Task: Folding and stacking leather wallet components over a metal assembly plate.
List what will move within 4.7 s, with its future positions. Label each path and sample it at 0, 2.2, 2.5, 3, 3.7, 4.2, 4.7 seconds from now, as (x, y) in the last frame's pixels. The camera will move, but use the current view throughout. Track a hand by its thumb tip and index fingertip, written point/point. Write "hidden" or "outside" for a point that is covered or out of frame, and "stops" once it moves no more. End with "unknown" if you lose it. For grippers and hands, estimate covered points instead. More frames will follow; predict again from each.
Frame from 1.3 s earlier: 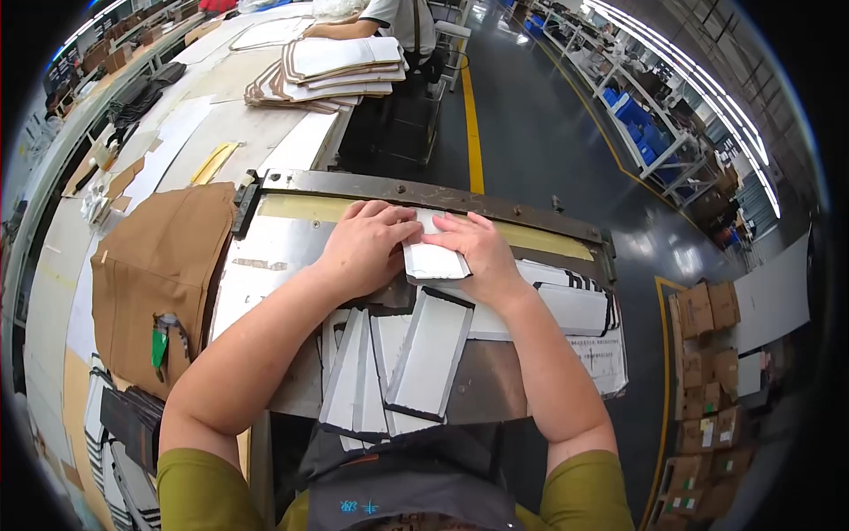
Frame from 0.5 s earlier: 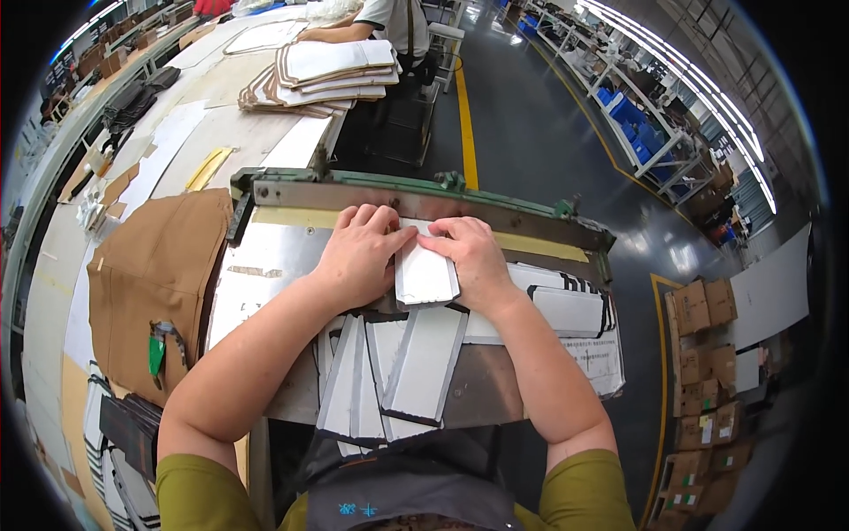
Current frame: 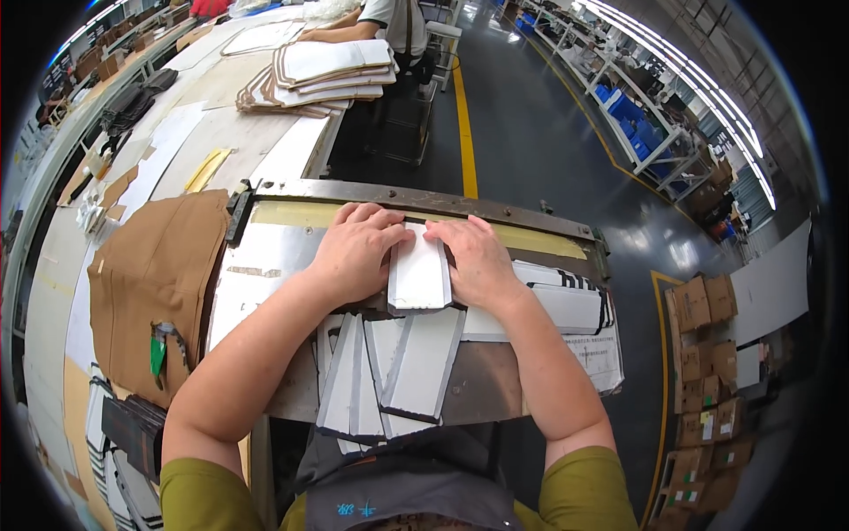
white-backed dark leather wallet panel: (419, 271) (409, 261) (413, 270) (416, 392) (397, 391) (370, 397) (357, 388)
white-backed dark leather wallet panel: (483, 324) (483, 324) (483, 324) (483, 324) (483, 324) (454, 311) (469, 296)
left hand: (389, 260)/(410, 237) (378, 258)/(409, 237) (385, 246)/(414, 226) (360, 375)/(399, 353) (375, 390)/(387, 365) (362, 376)/(372, 346) (391, 354)/(395, 317)
right hand: (438, 260)/(431, 237) (441, 264)/(418, 241) (470, 260)/(462, 232) (434, 314)/(415, 289) (492, 346)/(475, 306) (481, 327)/(470, 298) (495, 304)/(494, 297)

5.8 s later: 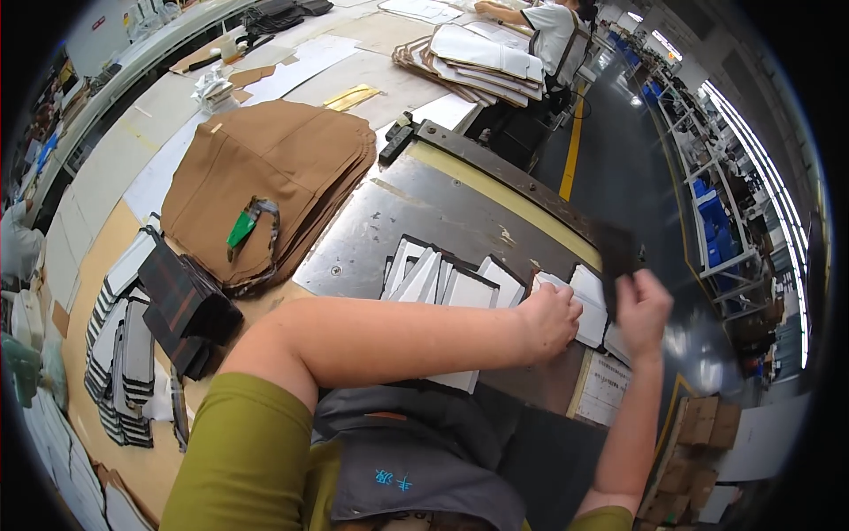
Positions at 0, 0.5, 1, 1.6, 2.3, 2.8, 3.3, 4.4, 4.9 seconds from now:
white-backed dark leather wallet panel: (616, 259) (545, 234) (541, 249) (537, 252) (575, 182) (548, 225) (533, 237) (525, 248) (480, 331)
left hand: (555, 348)/(560, 326) (498, 225)/(508, 208) (504, 245)/(527, 229) (500, 244)/(527, 230) (527, 185)/(522, 152) (506, 235)/(528, 235) (501, 228)/(527, 224) (504, 224)/(525, 230) (501, 293)/(509, 304)
right hand: (624, 279)/(632, 288) (550, 229)/(553, 220) (529, 272)/(534, 236) (538, 263)/(533, 240) (581, 232)/(589, 229) (534, 267)/(544, 232) (540, 255)/(534, 232) (557, 266)/(564, 235) (575, 334)/(569, 289)

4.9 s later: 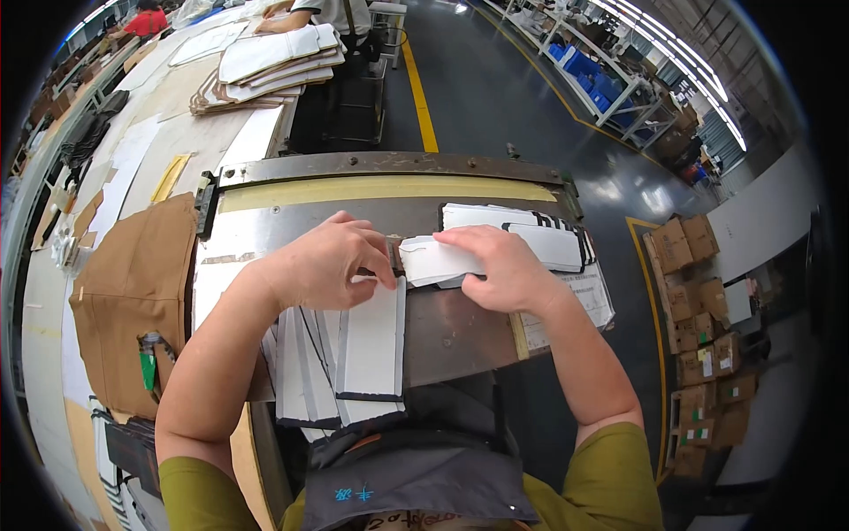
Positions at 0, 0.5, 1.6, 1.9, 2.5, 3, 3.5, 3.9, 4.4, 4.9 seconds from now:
white-backed dark plaid wallet panel: (440, 260) (448, 244) (436, 191) (508, 104) (389, 212) (389, 214) (389, 226) (379, 227) (391, 187) (388, 212)
left hand: (370, 290)/(385, 296) (398, 271)/(412, 246) (402, 272)/(426, 220) (394, 275)/(427, 263) (358, 234)/(373, 212) (351, 233)/(369, 203) (350, 237)/(368, 205) (352, 227)/(363, 211) (357, 210)/(383, 165) (355, 228)/(379, 209)
right hand: (476, 275)/(442, 236) (457, 269)/(452, 250) (436, 193)/(423, 179) (501, 112)/(504, 88) (399, 236)/(387, 210) (402, 232)/(380, 204) (399, 238)/(382, 210) (405, 223)/(395, 198) (409, 218)/(404, 213) (403, 240)/(381, 200)

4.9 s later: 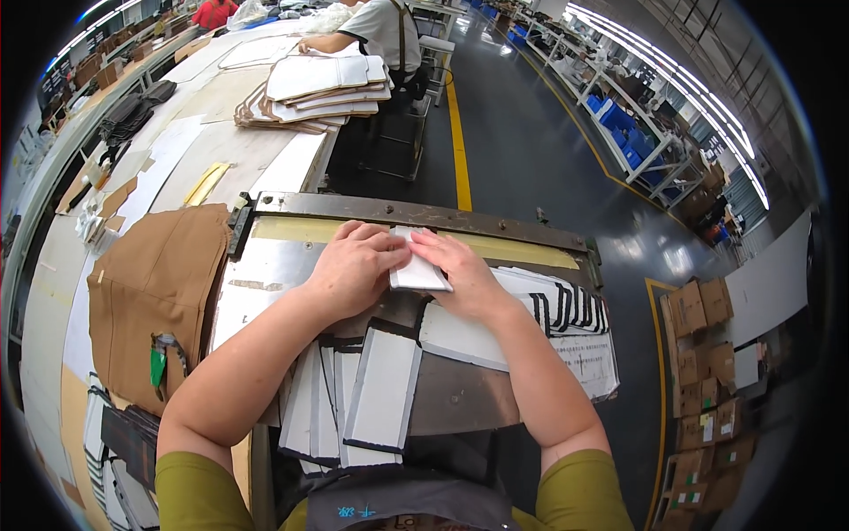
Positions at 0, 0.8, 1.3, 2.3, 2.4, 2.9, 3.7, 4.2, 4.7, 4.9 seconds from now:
white-backed dark plaid wallet panel: (417, 263) (414, 272) (412, 277) (407, 391) stops
white-backed dark leather wallet panel: (463, 337) (463, 337) (463, 337) (576, 207) (497, 220) (417, 270) (422, 278) (410, 280) (421, 188) (415, 234)
left hand: (383, 272)/(408, 256) (379, 268)/(401, 251) (377, 273)/(399, 260) (413, 350)/(415, 342) (412, 303)/(416, 286) (386, 268)/(403, 253) (386, 275)/(408, 248) (382, 275)/(401, 255) (376, 223)/(357, 172) (392, 259)/(414, 224)
right hand: (427, 289)/(412, 248) (433, 288)/(414, 254) (443, 284)/(435, 243) (557, 216)/(550, 202) (487, 207)/(486, 191) (428, 283)/(412, 260) (430, 282)/(416, 258) (428, 272)/(417, 246) (463, 226)/(473, 225) (430, 263)/(429, 260)

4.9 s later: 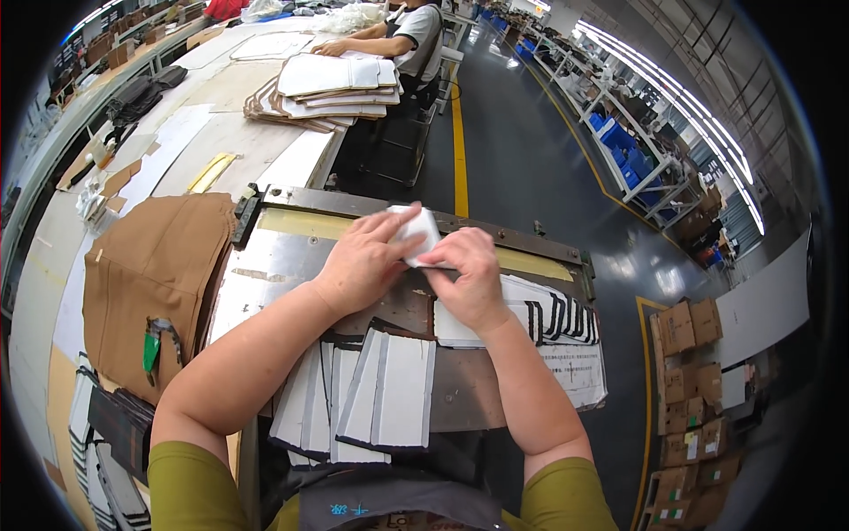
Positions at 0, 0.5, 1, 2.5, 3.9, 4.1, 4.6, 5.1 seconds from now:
white-backed dark leather wallet panel: (418, 236) (414, 260) (412, 261) (400, 382) stops
white-backed dark leather wallet panel: (462, 327) (462, 327) (462, 327) (471, 320) (438, 254) (413, 272) (418, 273) (419, 280)
left hand: (393, 260)/(417, 227) (391, 273)/(414, 260) (378, 262)/(397, 247) (390, 357)/(404, 367) (408, 259)/(415, 214) (387, 279)/(411, 255) (381, 268)/(402, 244) (381, 271)/(404, 249)
right hand: (430, 266)/(430, 262) (413, 286)/(410, 244) (426, 278)/(410, 255) (489, 331)/(473, 287) (438, 267)/(419, 244) (422, 286)/(406, 264) (420, 287)/(415, 250) (438, 275)/(422, 256)

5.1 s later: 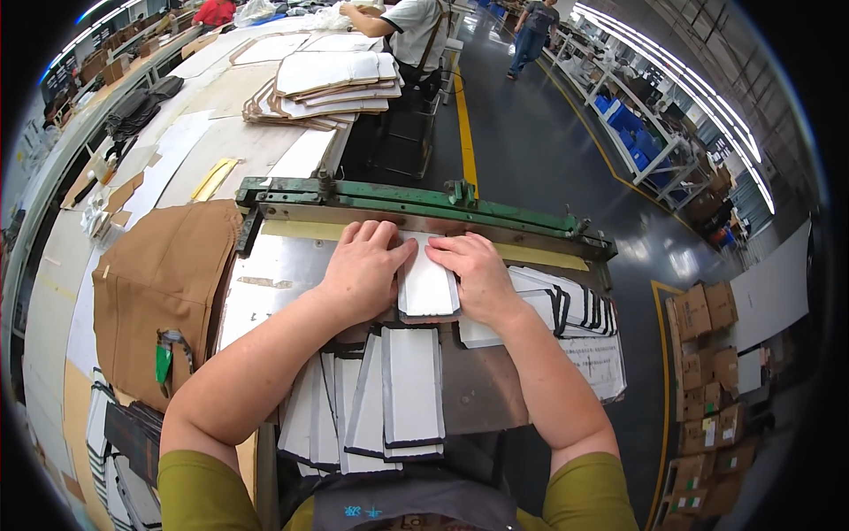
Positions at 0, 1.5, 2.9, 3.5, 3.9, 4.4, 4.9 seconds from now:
white-backed dark leather wallet panel: (427, 279) (426, 258) (433, 280) (418, 382) stops
white-backed dark leather wallet panel: (480, 329) (480, 329) (480, 329) (480, 329) (480, 329) (501, 326) (645, 268)
left hand: (390, 270)/(411, 246) (395, 272)/(420, 260) (404, 281)/(434, 264) (406, 343)/(425, 349) (424, 332)/(432, 321) (418, 330)/(444, 323) (425, 326)/(452, 303)
right hand: (448, 271)/(430, 252) (431, 289)/(425, 243) (476, 261)/(472, 229) (515, 330)/(489, 288) (535, 315)/(513, 280) (515, 330)/(497, 297) (611, 247)/(607, 232)

